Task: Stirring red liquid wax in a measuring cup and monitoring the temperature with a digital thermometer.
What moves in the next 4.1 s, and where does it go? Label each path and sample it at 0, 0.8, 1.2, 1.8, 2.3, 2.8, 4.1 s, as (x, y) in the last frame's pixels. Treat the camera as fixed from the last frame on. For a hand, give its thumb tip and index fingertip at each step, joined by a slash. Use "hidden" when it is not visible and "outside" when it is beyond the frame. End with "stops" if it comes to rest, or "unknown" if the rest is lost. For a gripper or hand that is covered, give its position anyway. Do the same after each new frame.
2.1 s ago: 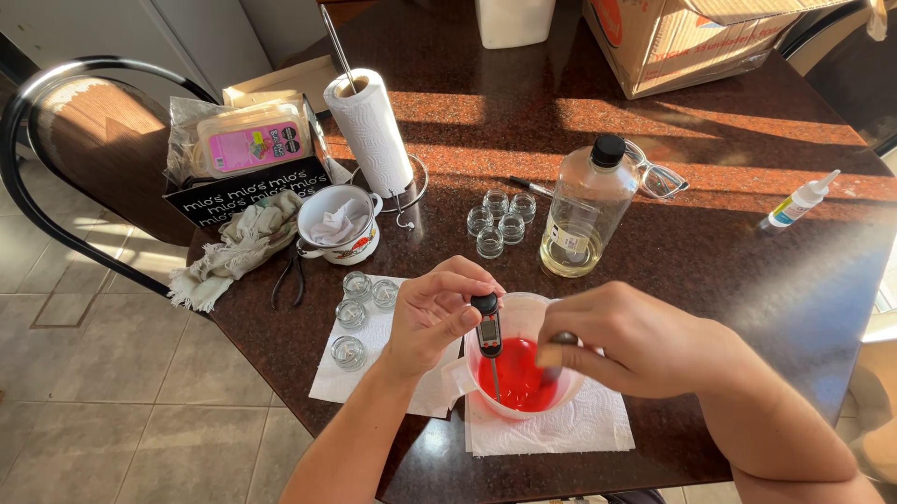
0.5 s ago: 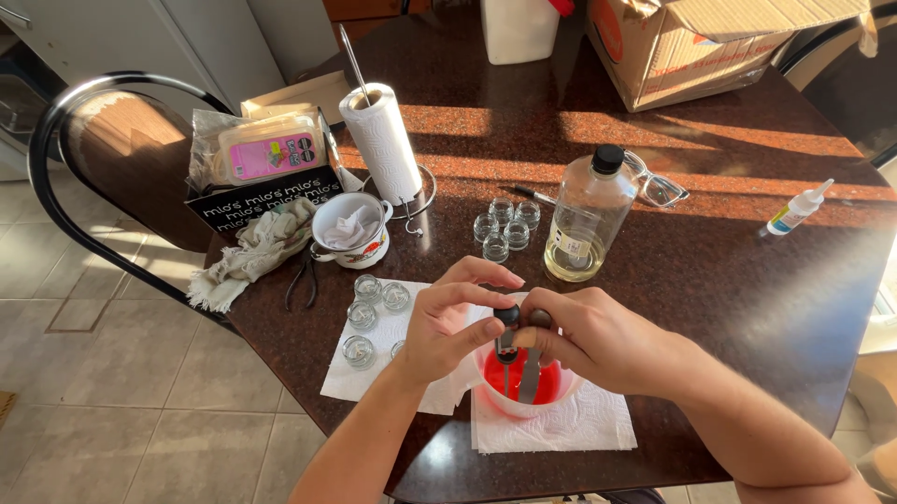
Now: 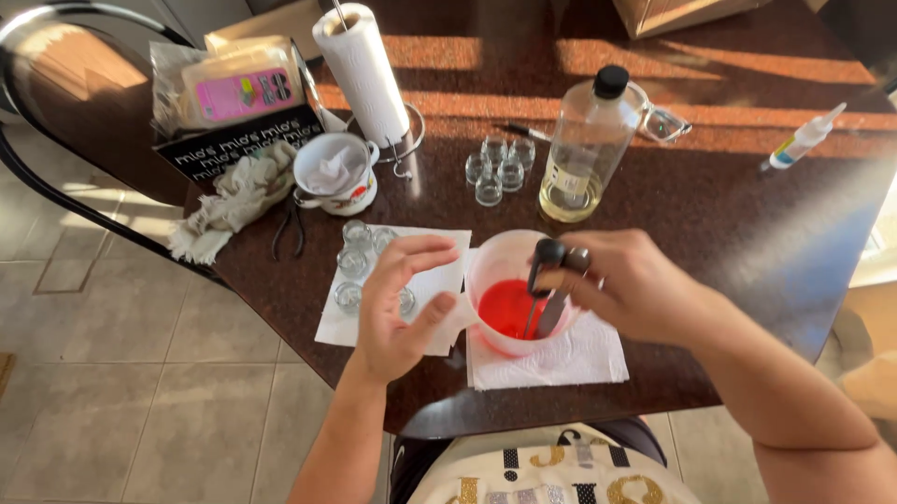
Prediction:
black digital probe thermometer: (542, 273) (574, 258) (586, 301) (587, 310) (588, 316) (582, 321) (594, 308)
metal stirring knife: (561, 294) (581, 266) (582, 315) (581, 321) (581, 325) (580, 329) (590, 325)
left hand: (454, 296)/(456, 252) (496, 336)/(482, 374) (517, 348)/(482, 380) (523, 355)/(486, 383) (523, 355)/(483, 382) (523, 353)/(484, 382) (524, 360)/(487, 393)
right hand: (541, 273)/(552, 279) (576, 269)/(566, 241) (586, 310)/(585, 280) (588, 317)/(586, 291) (592, 325)/(584, 301) (583, 333)/(585, 307) (598, 308)/(593, 293)

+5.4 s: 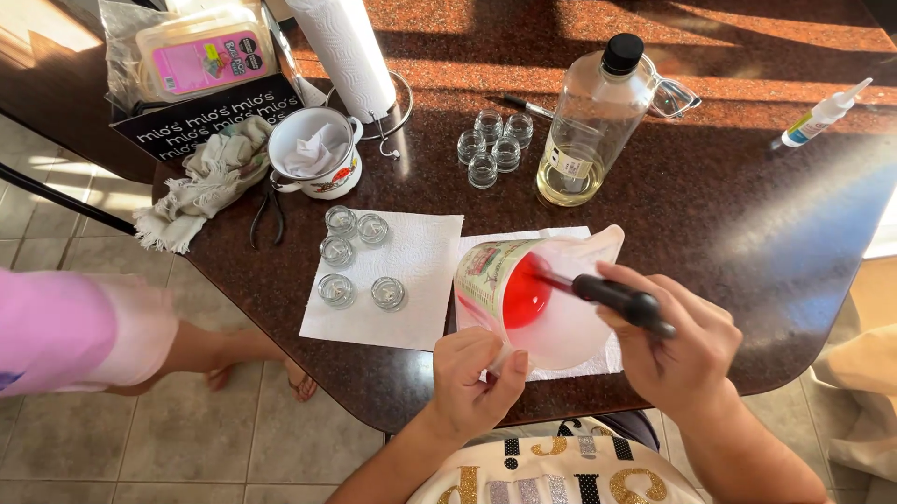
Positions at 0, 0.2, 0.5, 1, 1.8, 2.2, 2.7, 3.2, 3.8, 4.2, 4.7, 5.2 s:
translucent plastic measuring cup: (535, 294) (537, 292) (528, 293) (506, 294) (506, 294) (506, 294) (506, 294) (506, 294) (522, 288) (529, 296) (522, 298) (522, 299)
black digital probe thermometer: (607, 295) (576, 312) (561, 245) (508, 237) (481, 239) (479, 243) (483, 249) (490, 253) (531, 267) (583, 306) (600, 304) (574, 330)
metal stirring knife: (603, 301) (579, 329) (578, 270) (529, 267) (546, 242) (562, 258) (566, 257) (515, 283) (536, 297) (583, 302) (590, 309) (565, 339)
left hand: (522, 353)/(484, 384) (506, 345)/(492, 382) (486, 330)/(482, 378) (468, 264)/(448, 242) (481, 214)/(487, 185) (476, 220)/(485, 190) (485, 234)/(492, 200) (498, 244)/(508, 210) (486, 338)/(490, 373) (522, 377)/(484, 391) stops
right hand: (609, 303)/(609, 271) (579, 321)/(567, 288) (559, 260)/(552, 234) (509, 236)/(519, 247) (533, 215)/(534, 228) (568, 225)/(574, 253) (556, 241)/(562, 246) (499, 269)/(513, 269) (521, 280)/(524, 276) (580, 311)/(573, 280) (593, 311)/(592, 280) (570, 343)/(566, 306)

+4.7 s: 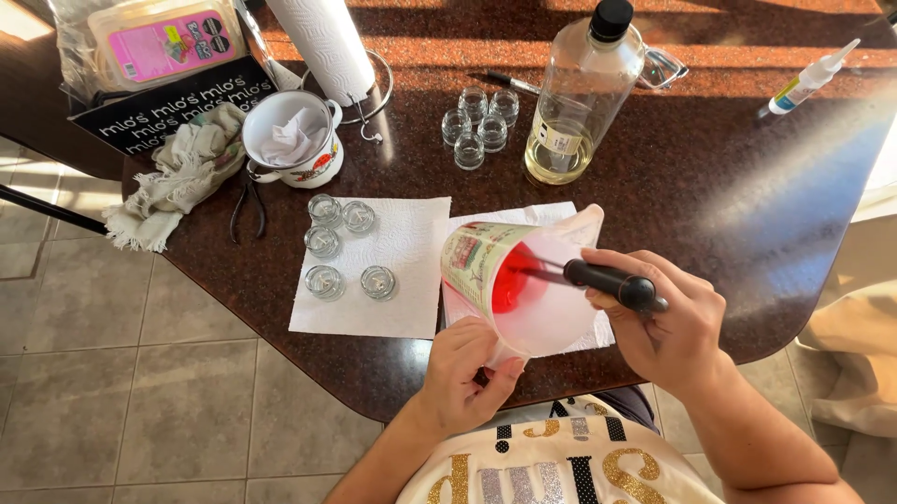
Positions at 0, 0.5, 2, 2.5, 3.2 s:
black digital probe thermometer: (601, 281) (575, 310) (591, 299) (564, 318) (573, 304)
metal stirring knife: (591, 287) (566, 319) (584, 295) (557, 316) (570, 308)
left hand: (518, 359)/(484, 376) (519, 361)/(484, 377) (520, 362)/(483, 377) (504, 355)/(486, 371) (510, 358)/(505, 372)
right hand: (595, 289)/(592, 258) (572, 323)/(567, 286) (583, 316)/(585, 271) (560, 337)/(553, 290) (569, 323)/(561, 279)

